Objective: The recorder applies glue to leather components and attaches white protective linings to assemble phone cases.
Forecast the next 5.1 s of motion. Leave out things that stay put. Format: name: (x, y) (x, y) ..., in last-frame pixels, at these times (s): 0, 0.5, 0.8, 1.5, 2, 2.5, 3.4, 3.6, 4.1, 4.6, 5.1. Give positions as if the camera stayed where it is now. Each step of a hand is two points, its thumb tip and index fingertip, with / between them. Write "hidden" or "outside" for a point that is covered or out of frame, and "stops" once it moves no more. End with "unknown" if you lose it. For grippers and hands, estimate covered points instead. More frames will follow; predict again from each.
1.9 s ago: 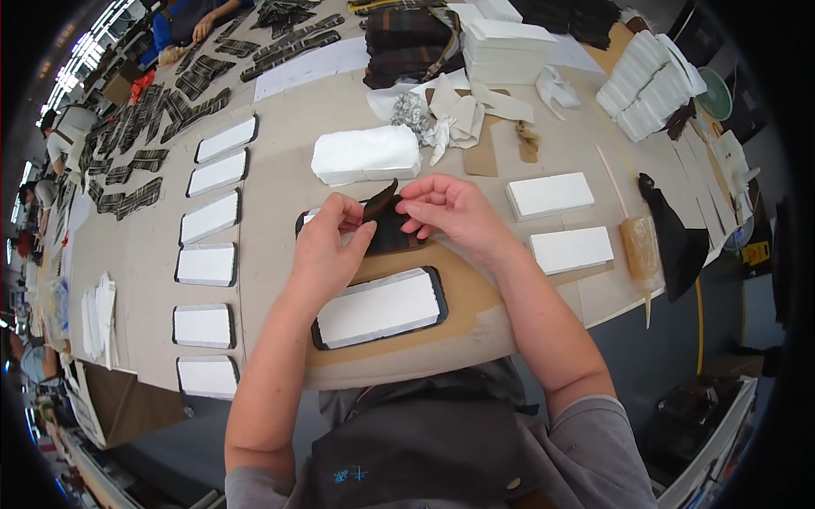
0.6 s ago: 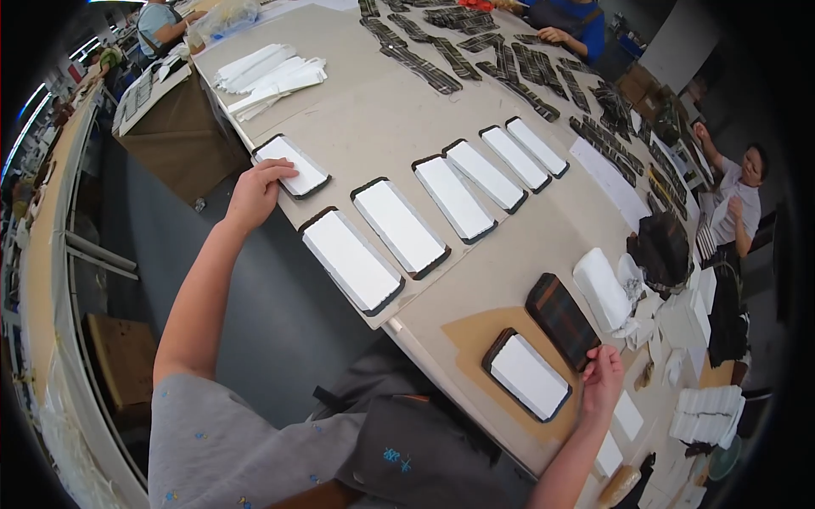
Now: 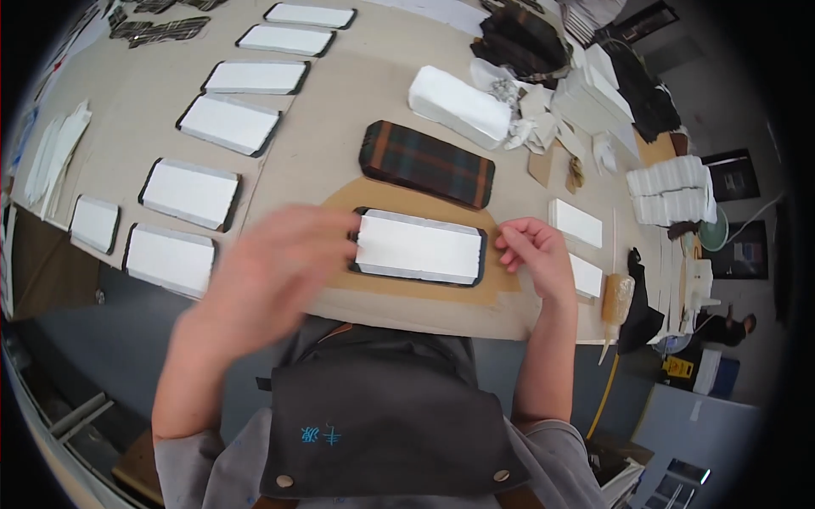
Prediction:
plaid panel with white lining: (418, 247) (412, 250) (418, 248) (114, 149) (114, 178) (108, 179) stops
amber glue squeeze bottle: (616, 302) (616, 302) (616, 302) (616, 302) (616, 302) (616, 302) (650, 279) (698, 225) (497, 63) (468, 70) (461, 78)
left hand: (307, 262)/(330, 229) (426, 292)/(438, 256) (431, 289)/(432, 252) (97, 150)/(95, 144) (106, 203)/(121, 178) (338, 202)/(335, 201) (413, 224)/(423, 186) (424, 220)/(418, 178) (447, 240)/(427, 190) (458, 246)/(435, 194) (461, 254)/(441, 196)
right hand: (507, 229)/(501, 229) (474, 249)/(480, 256) (478, 234)/(483, 247) (514, 217)/(507, 215) (509, 212)/(506, 215) (528, 211)/(528, 206) (662, 273)/(654, 258) (716, 242)/(689, 193) (498, 67)/(505, 58) (467, 71)/(481, 65) (461, 80)/(472, 73)

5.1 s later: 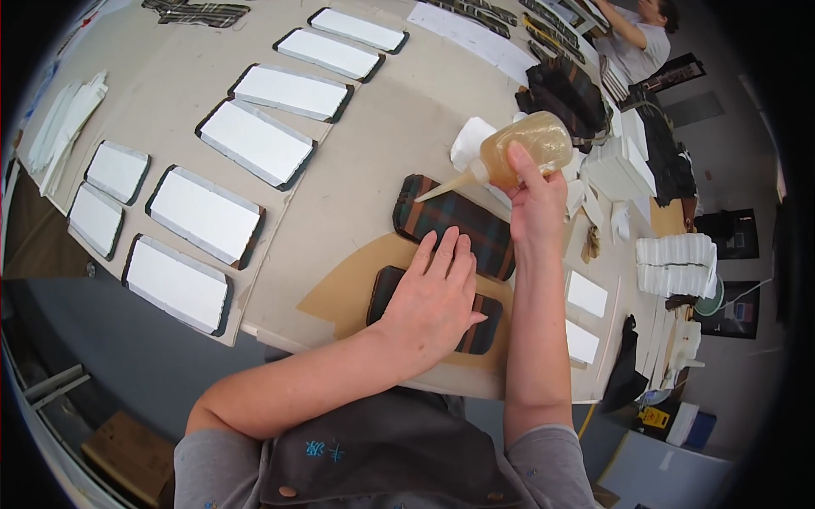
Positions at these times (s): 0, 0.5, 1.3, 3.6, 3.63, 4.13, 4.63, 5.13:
amber glue squeeze bottle: (522, 151) (564, 151) (576, 170) (543, 196) (547, 198) (594, 245) (674, 325) (556, 253)
left hand: (477, 317)/(468, 257) (476, 314)/(472, 259) (472, 313)/(474, 261) (380, 230)/(395, 216) (381, 230)/(395, 216) (374, 229)/(388, 215) (348, 220)/(353, 220) (350, 317)/(356, 310)
right hand: (515, 146)/(523, 136) (573, 153)/(559, 136) (552, 170)/(582, 152) (495, 208)/(525, 173) (500, 211)/(531, 174) (564, 252)/(588, 223) (689, 329)/(684, 308) (559, 258)/(555, 224)

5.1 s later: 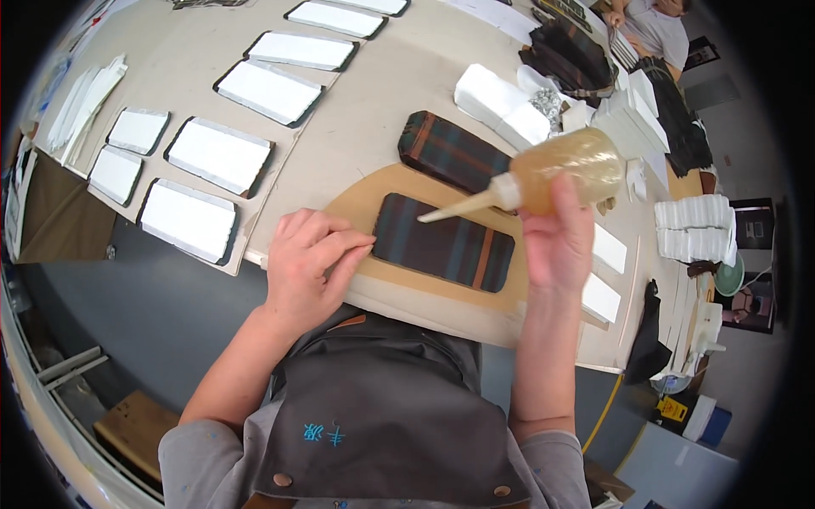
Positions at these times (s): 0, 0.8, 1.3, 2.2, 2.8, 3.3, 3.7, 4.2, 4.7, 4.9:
amber glue squeeze bottle: (563, 173) (523, 159) (545, 170) (497, 174) (518, 130) (589, 182) (613, 209) (605, 227) (615, 213) (533, 191)
right hand: (567, 179)/(561, 153) (510, 159)/(521, 139) (579, 165)/(522, 140) (485, 183)/(488, 158) (470, 145)/(504, 116) (554, 190)/(579, 170) (584, 210)/(604, 193) (590, 229)/(603, 209) (637, 223)/(609, 183) (484, 230)/(517, 171)

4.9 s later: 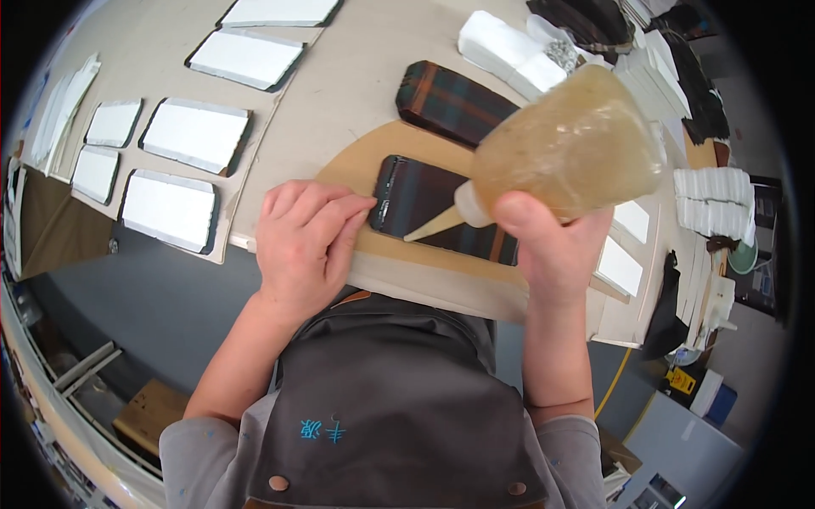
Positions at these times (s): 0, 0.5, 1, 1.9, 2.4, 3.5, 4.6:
amber glue squeeze bottle: (563, 149) (567, 158) (633, 205) (689, 177) (667, 168) (691, 183) (696, 226)
left hand: (353, 211)/(364, 200) (355, 214)/(366, 204) (347, 207)/(359, 199) (625, 287)/(641, 249) (620, 285)/(626, 237) (620, 283)/(628, 237) (614, 275)/(626, 232)
right hand: (504, 197)/(541, 124) (511, 198)/(542, 150) (589, 229)/(609, 187) (686, 169)/(678, 155) (665, 168)/(656, 152) (676, 177)/(684, 168) (691, 218)/(693, 213)

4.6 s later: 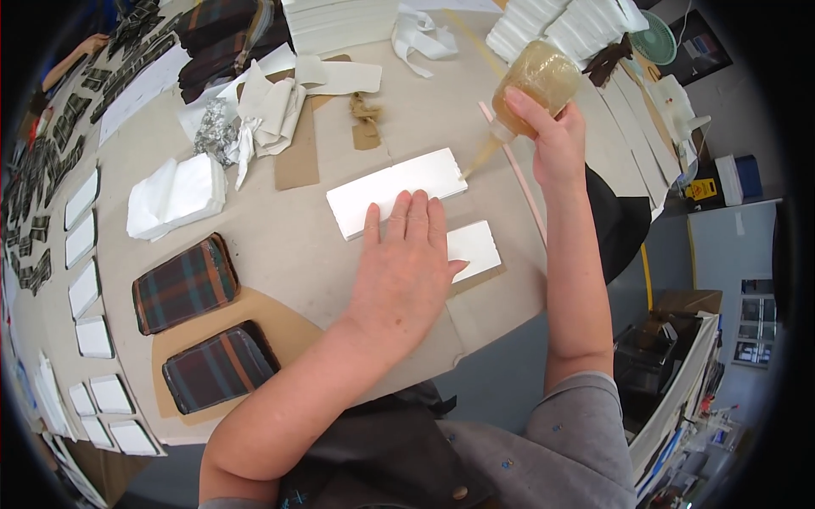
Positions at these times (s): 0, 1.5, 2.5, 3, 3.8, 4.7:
amber glue squeeze bottle: (535, 90) (501, 111) (477, 148) (444, 177) (511, 155) (591, 176)
left hand: (455, 261)/(431, 201) (301, 234)/(310, 198) (483, 332)/(471, 274) (485, 337)/(477, 276) (481, 339)/(468, 276) (454, 334)/(456, 275)
right hand: (512, 91)/(523, 76) (460, 140)/(492, 90) (468, 160)/(466, 119) (422, 213)/(428, 165) (463, 185)/(498, 128) (572, 182)/(584, 156)

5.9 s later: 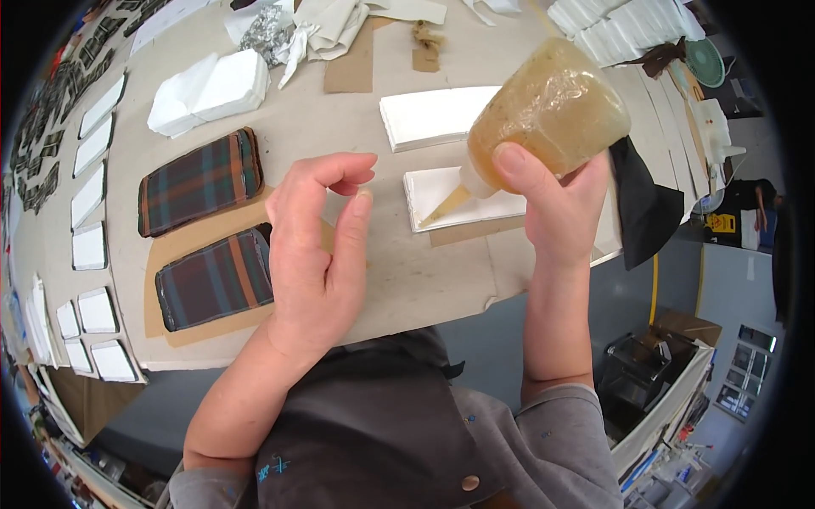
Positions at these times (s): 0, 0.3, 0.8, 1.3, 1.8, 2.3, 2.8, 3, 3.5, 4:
amber glue squeeze bottle: (546, 117) (577, 126) (635, 152) (729, 217) (618, 179) stops
thin white lining sheet: (208, 89) (208, 89) (208, 89) (208, 89) (208, 89) (220, 84) (216, 83) (152, 65) (168, 125) (205, 159)
left hand: (356, 198)/(362, 162) (362, 201)/(365, 165) (371, 202)/(374, 169) (372, 210)/(378, 191) (175, 78)/(174, 79) (186, 76)/(186, 71) (175, 104)/(185, 81) (139, 93)/(147, 71) (120, 158)/(136, 131) (166, 190)/(150, 203)
right hand: (498, 147)/(526, 97) (522, 161)/(551, 111) (597, 163)/(617, 131) (740, 227)/(736, 197) (612, 179)/(627, 167) (270, 83)/(272, 72) (234, 77)/(224, 38) (139, 81)/(143, 34) (185, 103)/(201, 66) (228, 147)/(233, 111)

